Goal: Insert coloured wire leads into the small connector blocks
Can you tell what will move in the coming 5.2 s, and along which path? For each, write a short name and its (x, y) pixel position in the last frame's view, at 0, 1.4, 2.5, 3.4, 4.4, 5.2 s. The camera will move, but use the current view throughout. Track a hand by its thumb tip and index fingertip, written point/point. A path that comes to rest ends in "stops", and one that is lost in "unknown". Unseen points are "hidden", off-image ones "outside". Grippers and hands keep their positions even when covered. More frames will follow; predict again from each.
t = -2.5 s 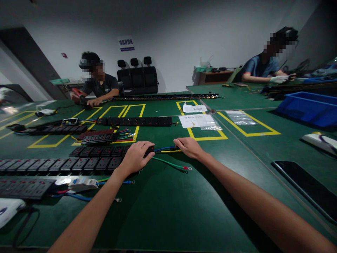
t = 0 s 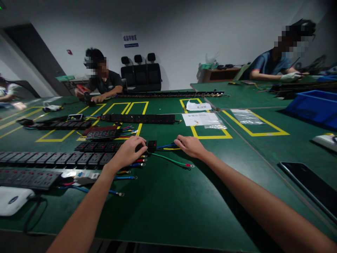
left hand: (147, 148)/(145, 149) (149, 147)/(150, 142) (151, 148)/(152, 144) (151, 150)/(151, 146) stops

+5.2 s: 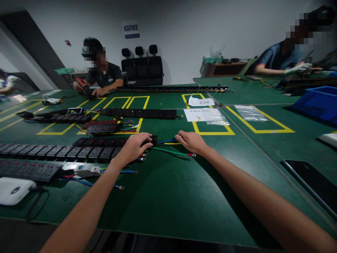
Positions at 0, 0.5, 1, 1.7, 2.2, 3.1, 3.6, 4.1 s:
left hand: (152, 144)/(151, 143) (150, 145)/(152, 137) (151, 145)/(152, 141) (150, 142)/(152, 140) (150, 143)/(152, 140) (151, 142)/(152, 139) (151, 150)/(152, 135) (149, 146)/(151, 136)
right hand: (176, 136)/(180, 140) (176, 136)/(180, 140) (176, 136)/(180, 140) (178, 133)/(181, 138) (181, 129)/(180, 137) (182, 127)/(180, 136) (184, 125)/(182, 135) (189, 120)/(184, 131)

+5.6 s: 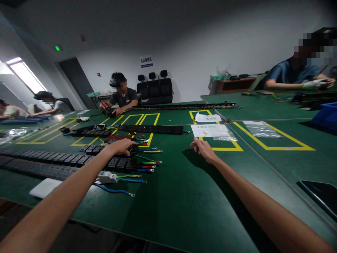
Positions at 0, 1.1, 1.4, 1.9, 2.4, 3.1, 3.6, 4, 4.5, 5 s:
long black socket strip with blue, yellow and green leads: (107, 150) (95, 150) stops
short black socket block with red, blue, green and yellow leads: (119, 141) (122, 140) (123, 140) (146, 144) (149, 146) (149, 147) stops
left hand: (128, 155)/(137, 145) (126, 146)/(132, 138) (126, 145)/(132, 137) (153, 149)/(158, 141) (164, 150)/(164, 141) stops
right hand: (194, 137)/(191, 147) (193, 137)/(190, 147) (193, 136)/(190, 146) (192, 137)/(189, 147) (185, 145)/(187, 148) (186, 146)/(188, 147) stops

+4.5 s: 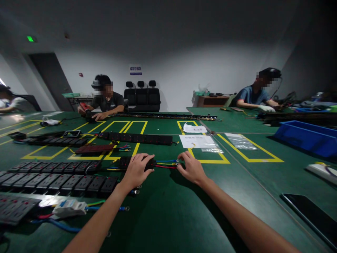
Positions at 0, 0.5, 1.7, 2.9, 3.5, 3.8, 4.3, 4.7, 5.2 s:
right hand: (179, 164)/(179, 160) (178, 162)/(179, 161) (178, 161)/(177, 157) (181, 162)/(178, 163) (180, 164)/(179, 160) (178, 163)/(178, 159) (178, 161)/(181, 161) (177, 161)/(180, 165) (178, 158)/(184, 167)

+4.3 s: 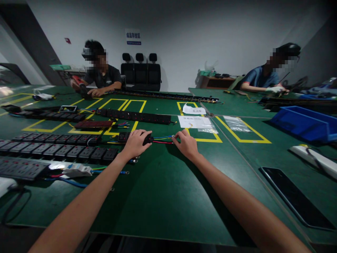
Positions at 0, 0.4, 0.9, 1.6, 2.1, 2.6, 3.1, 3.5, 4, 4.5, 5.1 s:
left hand: (150, 143)/(152, 132) (151, 142)/(151, 132) (149, 142)/(152, 133) (149, 142)/(152, 133) (149, 142)/(151, 133) (149, 142)/(152, 133) (149, 142)/(152, 133) (149, 142)/(152, 133) (149, 142)/(151, 133) (149, 142)/(151, 138) (150, 141)/(150, 139)
right hand: (173, 138)/(176, 138) (172, 138)/(175, 142) (174, 136)/(178, 144) (173, 138)/(172, 139) (174, 138)/(175, 142) stops

